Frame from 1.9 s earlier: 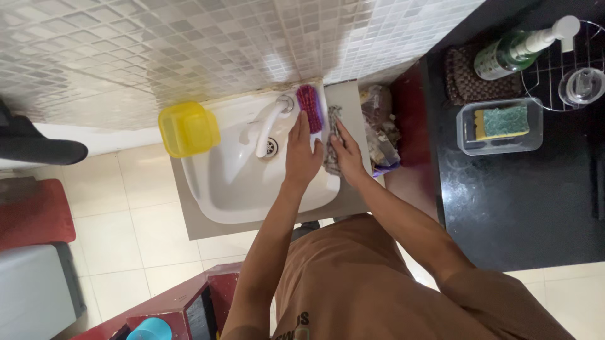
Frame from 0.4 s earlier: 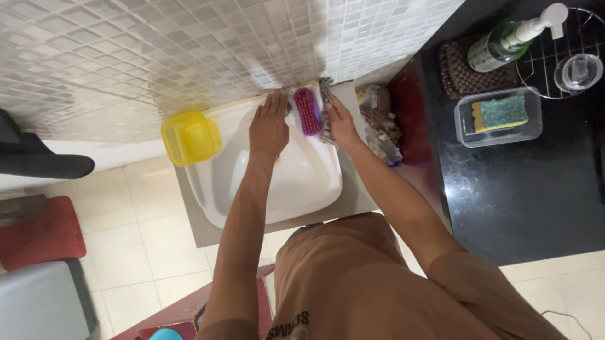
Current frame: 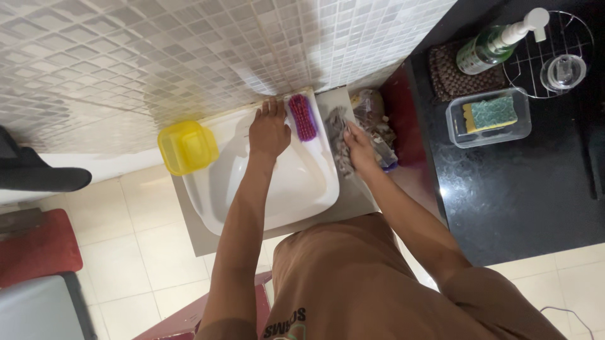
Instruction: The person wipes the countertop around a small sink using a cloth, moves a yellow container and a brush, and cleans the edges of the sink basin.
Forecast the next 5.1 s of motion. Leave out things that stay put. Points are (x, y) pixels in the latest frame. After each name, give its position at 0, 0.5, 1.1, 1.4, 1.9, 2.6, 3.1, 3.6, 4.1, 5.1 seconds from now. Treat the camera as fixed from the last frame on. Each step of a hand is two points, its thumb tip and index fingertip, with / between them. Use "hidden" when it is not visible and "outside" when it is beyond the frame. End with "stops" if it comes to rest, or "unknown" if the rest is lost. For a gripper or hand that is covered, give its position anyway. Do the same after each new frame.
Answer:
grey checkered cloth: (340, 142) (327, 132) (346, 138) (336, 109) (339, 117) (345, 142) (336, 112) (334, 109) (336, 113) (346, 150)
left hand: (284, 127)/(281, 104) (281, 125)/(280, 100) (280, 127)/(278, 101) (276, 127)/(277, 101) stops
right hand: (344, 132)/(343, 120) (328, 129)/(326, 117) (331, 155)/(327, 136) (320, 121)/(319, 104) (323, 132)/(322, 113) (328, 152)/(326, 132) (324, 120)/(321, 104) (318, 122)/(317, 103) (322, 129)/(322, 109) (330, 168)/(326, 144)

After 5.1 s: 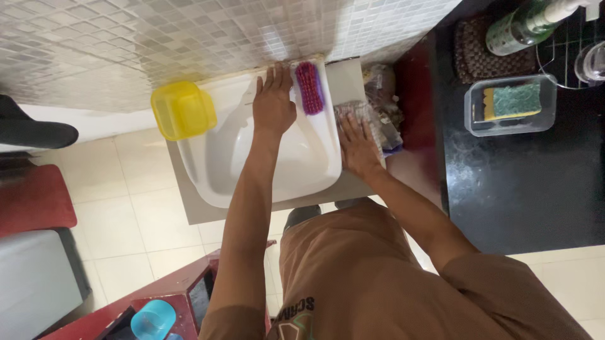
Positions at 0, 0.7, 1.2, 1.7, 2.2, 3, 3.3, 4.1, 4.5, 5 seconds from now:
grey checkered cloth: (357, 130) (359, 129) (365, 164) (377, 160) (337, 144) (343, 104) (349, 117) (361, 95) (366, 112) (371, 121)
left hand: (283, 101)/(287, 68) (340, 161)/(332, 133) (340, 157)/(329, 130) (335, 156)/(327, 130) (331, 160)/(328, 132) (337, 155)/(335, 129) (339, 154)/(336, 128) (336, 156)/(335, 128) stops
right hand: (339, 148)/(337, 123) (344, 150)/(343, 123) (346, 178)/(346, 156) (371, 175)/(380, 158) (345, 149)/(344, 133) (346, 108)/(348, 92) (351, 118)/(350, 99) (348, 115)/(343, 92) (351, 118)/(351, 95) (352, 136)/(354, 112)

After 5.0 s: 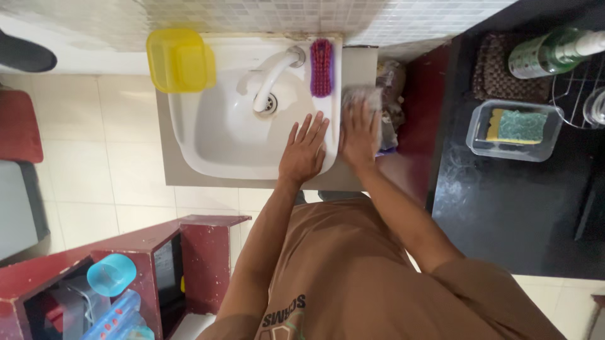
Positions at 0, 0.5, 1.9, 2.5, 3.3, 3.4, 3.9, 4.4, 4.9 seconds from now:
grey checkered cloth: (362, 115) (355, 150) (288, 175) (257, 171) (221, 149) (226, 154) (233, 158) (229, 155) (213, 134)
left hand: (322, 147)/(325, 120) (319, 151)/(322, 126) (305, 204)/(292, 181) (281, 185)/(256, 166) (236, 160)/(223, 136) (244, 167)/(229, 145) (250, 174)/(235, 151) (250, 172)/(237, 147) (233, 145)/(217, 123)
right hand: (341, 126)/(348, 103) (333, 160)/(343, 136) (306, 172)/(311, 165) (304, 193)/(301, 168) (294, 152)/(283, 146) (280, 148)/(269, 140) (257, 151)/(251, 137) (257, 146)/(257, 138) (261, 142)/(262, 139)

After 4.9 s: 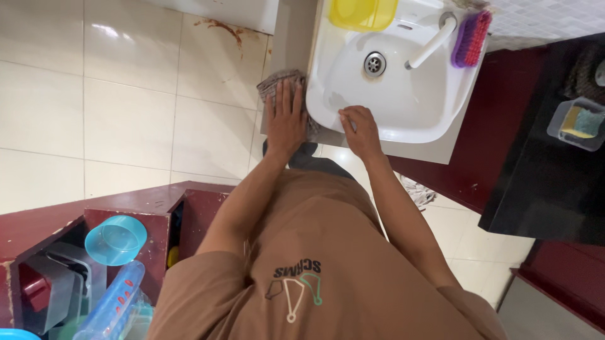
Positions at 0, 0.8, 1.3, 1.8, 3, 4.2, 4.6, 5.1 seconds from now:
grey checkered cloth: (287, 97) (295, 63) (343, 22) (338, 37) (334, 33) (338, 28) (337, 22) (335, 13)
left hand: (305, 114)/(297, 86) (296, 80)/(293, 51) (335, 21)/(332, 3) (333, 42)/(334, 17) (328, 34)/(327, 11) (336, 27)/(333, 2) (333, 28)/(332, 6) (330, 15)/outside
right hand: (343, 118)/(342, 115) (329, 121)/(342, 91) (335, 125)/(346, 93) (334, 121)/(346, 90) (331, 120)/(345, 89) (339, 81)/(347, 54) (339, 80)/(349, 51) (338, 79)/(349, 50)

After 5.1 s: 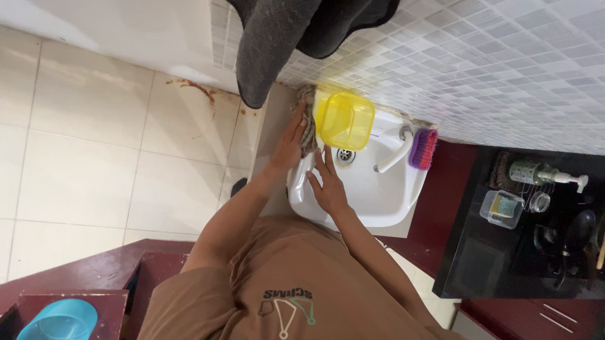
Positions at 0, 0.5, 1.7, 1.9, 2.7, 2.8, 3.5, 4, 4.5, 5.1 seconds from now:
grey checkered cloth: (306, 120) (309, 115) (307, 125) (307, 111) (300, 146) (298, 164) (294, 179) (298, 154) (300, 159) (303, 171)
left hand: (303, 122)/(304, 102) (306, 112)/(307, 91) (306, 128)/(305, 105) (305, 113)/(306, 93) (295, 144)/(294, 125) (294, 163)/(291, 144) (289, 182)/(283, 161) (292, 154)/(289, 136) (296, 163)/(291, 141) (301, 174)/(292, 151)

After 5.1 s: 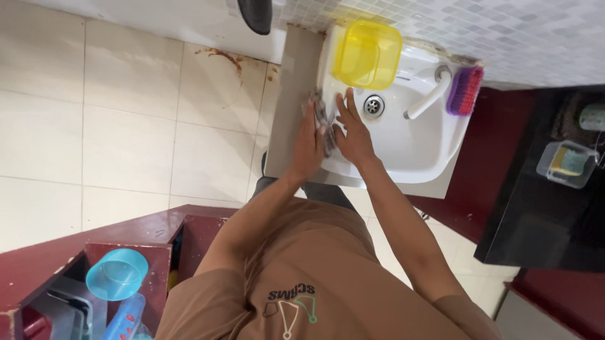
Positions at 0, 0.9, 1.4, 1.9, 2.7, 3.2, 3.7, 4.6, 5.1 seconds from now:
grey checkered cloth: (322, 123) (323, 117) (272, 109) (275, 87) (276, 84) (275, 82) (304, 127) (321, 122) (315, 123)
yellow plastic container: (368, 55) (366, 51) (299, 50) stops
left hand: (321, 126)/(310, 102) (322, 123)/(310, 99) (268, 112)/(262, 99) (272, 83)/(266, 65) (272, 80)/(263, 64) (273, 80)/(265, 62) (301, 128)/(292, 106) (321, 125)/(317, 102) (318, 135)/(312, 109)
right hand: (335, 128)/(340, 96) (382, 74)/(371, 76) (321, 72)/(322, 61) (310, 66)/(326, 52) (305, 67)/(332, 47) (302, 79)/(309, 84) (332, 91)/(340, 72) (333, 157)/(336, 139) (340, 170)/(342, 151)

